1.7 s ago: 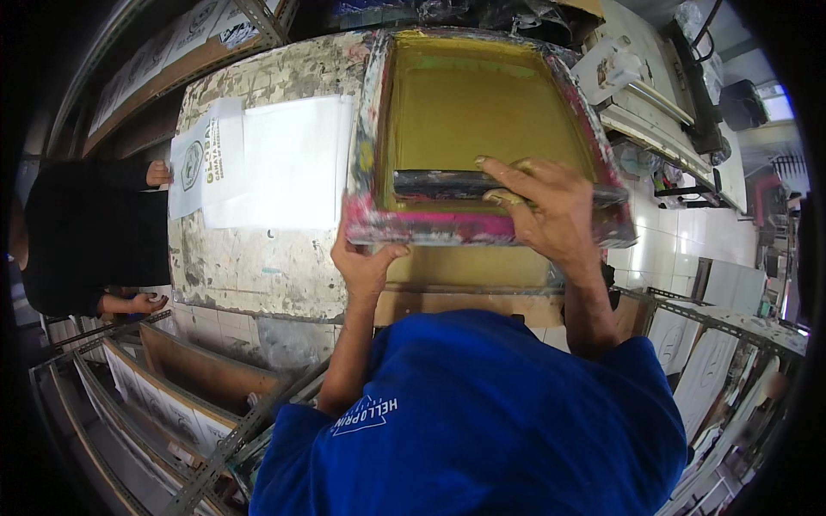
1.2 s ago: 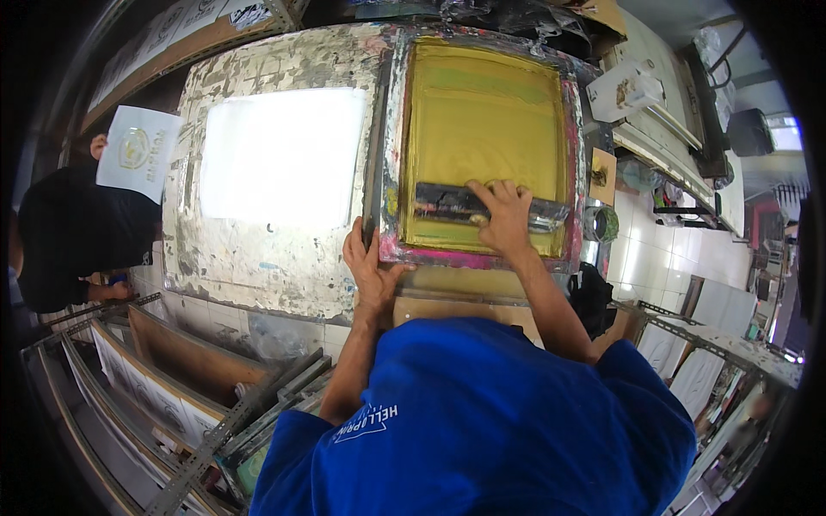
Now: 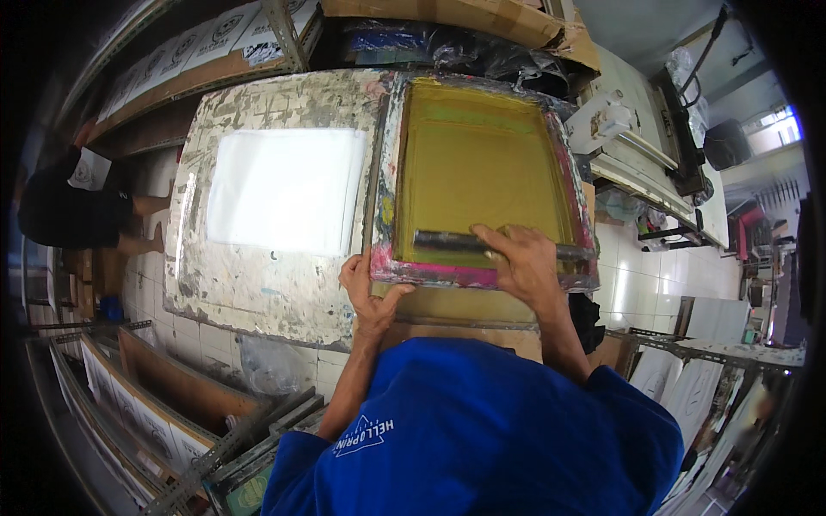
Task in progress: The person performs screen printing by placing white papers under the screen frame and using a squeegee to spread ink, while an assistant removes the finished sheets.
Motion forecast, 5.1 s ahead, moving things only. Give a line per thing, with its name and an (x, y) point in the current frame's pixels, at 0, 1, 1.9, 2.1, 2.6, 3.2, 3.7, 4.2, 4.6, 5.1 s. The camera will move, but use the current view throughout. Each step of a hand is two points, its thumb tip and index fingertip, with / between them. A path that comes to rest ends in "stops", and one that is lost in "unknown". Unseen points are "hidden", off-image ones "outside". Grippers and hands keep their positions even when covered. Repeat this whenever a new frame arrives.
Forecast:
paint-stained screen printing frame: (480, 178) (523, 73) (496, 61) (496, 64) (496, 63) (494, 61) (516, 72) (517, 77) (506, 88) (485, 182)
black squeegee: (497, 245) (533, 28) (523, 27) (526, 29) (522, 19) (562, 35) hidden hidden hidden (505, 226)
white paper sheet: hidden (468, 196) (258, 162) stops
white paper sheet: (284, 190) (284, 190) (284, 190) (284, 190) (311, 188) (433, 193) (466, 200) (470, 209) stops
left hand: (416, 289)/(369, 250) (382, 205)/(380, 207) (203, 221)/(181, 231) (278, 222)/(256, 212) (307, 214)/(303, 210) (454, 240)/(456, 212) (487, 252)/(494, 227) (493, 263)/(500, 237) (476, 223)/(469, 188) (412, 274)/(369, 231)
right hand: (489, 258)/(478, 230) (533, 52)/(544, 12) (544, 62)/(549, 15) (548, 64)/(551, 19) (544, 61)/(544, 16) (537, 53)/(549, 12) (531, 48)/(540, 20) (526, 51)/(538, 24) (528, 63)/(541, 33) (494, 235)/(491, 203)

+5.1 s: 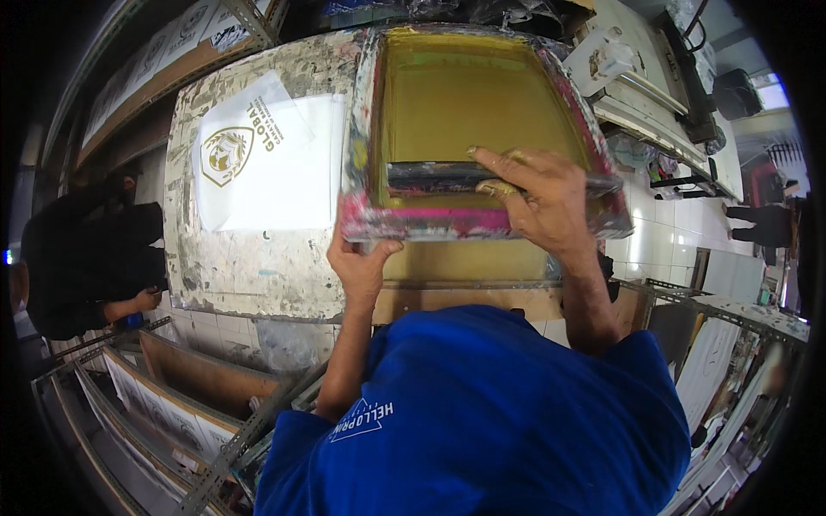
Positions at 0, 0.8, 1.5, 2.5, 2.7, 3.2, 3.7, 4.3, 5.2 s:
paint-stained screen printing frame: (472, 132) (466, 136) (467, 136) (448, 8) (441, 5) (459, 4) (464, 7) (455, 2) (454, 2)
black squeegee: (497, 179) (475, 109) (479, 129) outside outside outside outside outside outside
white paper sheet: (464, 161) (464, 161) (464, 161) (464, 161) (464, 161) (464, 161) (472, 160) (355, 130) (189, 181)
left hand: (403, 239)/(356, 198) (406, 261)/(371, 228) (406, 259)/(367, 229) (286, 207)/(252, 208) (255, 208)/(223, 210) (261, 202)/(233, 207) (414, 204)/(394, 197) (289, 176)/(268, 164) (325, 205)/(313, 196)
right hand: (485, 190)/(478, 154) (469, 123)/(451, 88) (469, 135)/(451, 114) outside outside outside outside outside outside

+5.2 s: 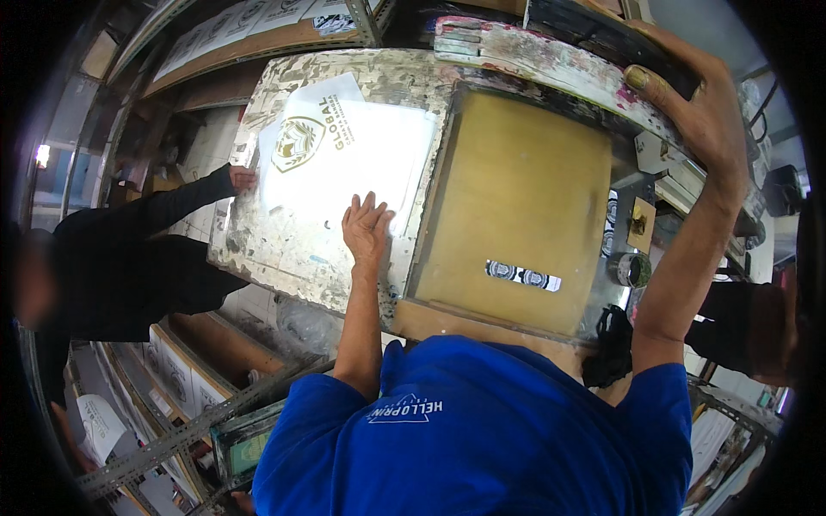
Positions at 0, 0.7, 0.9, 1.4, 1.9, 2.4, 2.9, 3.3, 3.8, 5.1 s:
paint-stained screen printing frame: (574, 71) (572, 74) (581, 75) (604, 87) (598, 91) (580, 179) (583, 182) (585, 176) (547, 184) (543, 187)
black squeegee: (609, 39) (655, 70) hidden hidden hidden (592, 204) (607, 169) (610, 159) (555, 237) (542, 266)
white paper sheet: (368, 168) (466, 192) (503, 191) (530, 204) (531, 210) (537, 251) (525, 238) (526, 234) hidden hidden
left hand: (390, 213)/(381, 202) (464, 233)/(458, 205) (502, 232)/(505, 201) (540, 251)/(548, 222) (541, 259)/(551, 230) (482, 246)/(409, 165) (531, 304)/(545, 270) (531, 304)/(544, 264) (464, 284)/(426, 242) (468, 285)/(429, 241)
right hand: (632, 85)/(631, 30) (619, 75)/(624, 32) (610, 71)/(625, 29) (619, 69)/(623, 39) (611, 72)/(619, 38) (576, 213)/(592, 161) (596, 173)/(607, 126) (600, 165)/(615, 120) (551, 239)/(547, 216) (537, 269)/(529, 245)

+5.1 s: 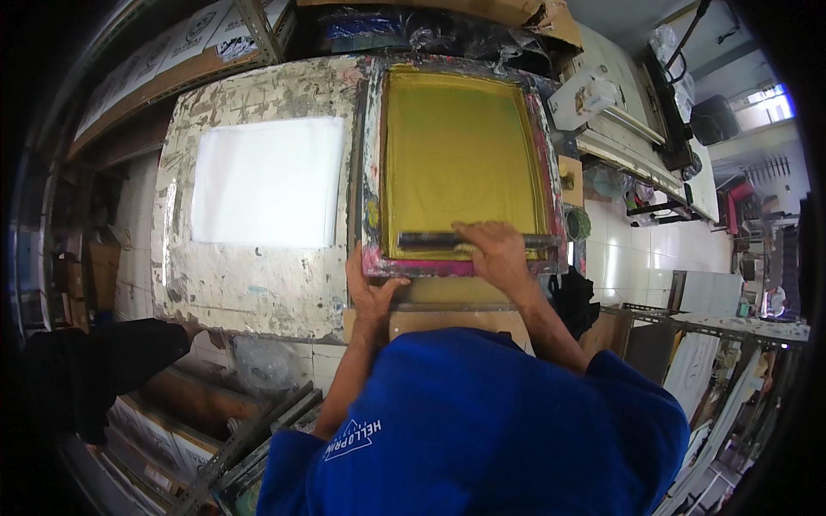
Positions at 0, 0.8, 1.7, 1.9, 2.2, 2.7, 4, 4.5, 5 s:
paint-stained screen printing frame: (462, 165) (457, 164) (471, 160) (486, 146) (507, 82) (517, 65) (473, 35) (472, 42) (507, 49)
black squeegee: (478, 241) (469, 158) (491, 224) (517, 188) (539, 44) (517, 21) (554, 19) (559, 30) hidden
white paper sheet: hidden hidden hidden (450, 241) (460, 189) (486, 176) (87, 403) (87, 403) hidden
white paper sheet: (267, 183) (267, 183) (267, 183) (267, 183) (267, 183) (267, 183) (267, 178) (401, 169) (457, 184)
left hand: (409, 280)/(360, 245) (408, 286)/(366, 250) (408, 271)/(354, 240) (400, 225)/(330, 190) (385, 214)/(360, 206) (386, 195)/(359, 176) (274, 200)/(270, 197) (406, 214)/(403, 192) (468, 236)/(475, 214)
right hand: (473, 246)/(460, 224) (465, 171)/(448, 137) (478, 231)/(463, 204) (487, 219)/(493, 164) (516, 73)/(524, 9) (523, 37)/outside (517, 36)/outside (519, 31)/outside (524, 28)/outside

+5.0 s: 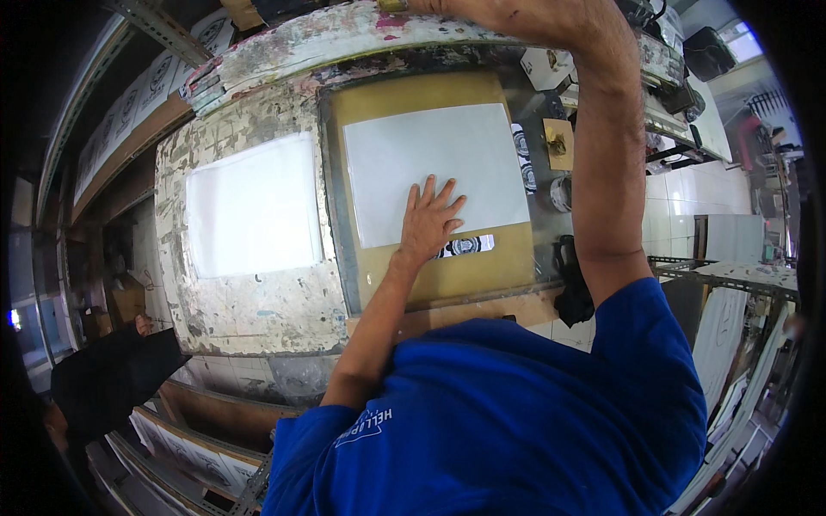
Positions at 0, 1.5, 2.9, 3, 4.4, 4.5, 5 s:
paint-stained screen printing frame: (400, 32) (434, 156) (433, 149) (432, 146) (371, 39) (358, 39) (366, 31)
black squeegee: hidden (457, 226) (469, 227) (472, 225) hidden hidden outside
white paper sheet: (435, 173) hidden hidden hidden (345, 197) (312, 212) (190, 311)
left hand: (460, 223)/(463, 199) (391, 282)/(353, 257) (370, 273)/(332, 254) (367, 267)/(325, 248) (259, 247)/(240, 242) (237, 270)/(219, 268) (298, 248)/(280, 240)
right hand: (403, 2)/outside (453, 241)/(428, 208) (454, 243)/(432, 214) (453, 243)/(432, 207) (383, 7)/outside (386, 6)/outside (399, 7)/outside

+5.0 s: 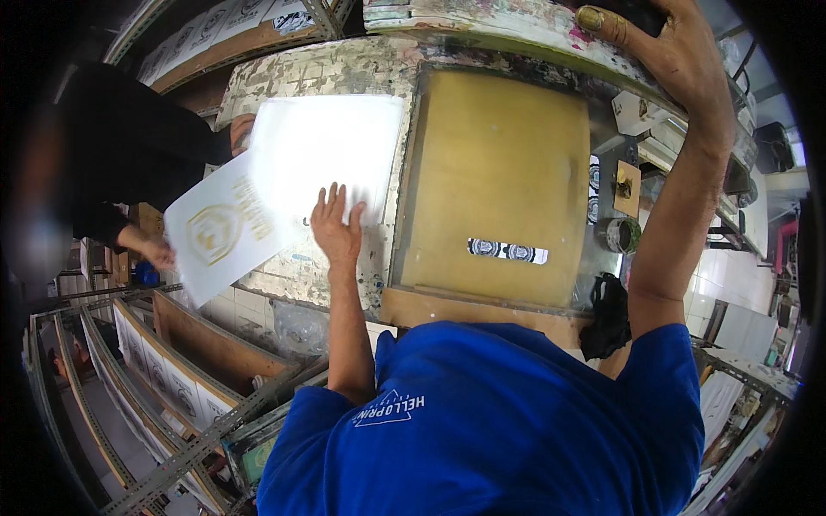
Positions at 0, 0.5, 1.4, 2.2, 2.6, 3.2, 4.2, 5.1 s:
paint-stained screen printing frame: (536, 28) (540, 21) (527, 25) (561, 36) (556, 45) (524, 161) (514, 157) (569, 137)
black squeegee: (626, 13) (626, 11) hidden hidden hidden (533, 219) (528, 94) (591, 146)
white paper sheet: (323, 157) (323, 151) (460, 168) (512, 183) (514, 182) hidden hidden (533, 228)
left hand: (358, 204)/(342, 191) (366, 202)/(361, 199) (463, 205)/(462, 179) (535, 225)/(542, 198) (538, 222)/(544, 190) (443, 263)/(412, 223) (445, 274)/(412, 233) (425, 170)/(376, 134)
right hand: (575, 23)/outside (578, 19)/outside (573, 13)/outside (565, 8)/outside (568, 18)/outside (514, 220)/(513, 193) (522, 99)/(511, 74) (538, 170)/(555, 106)

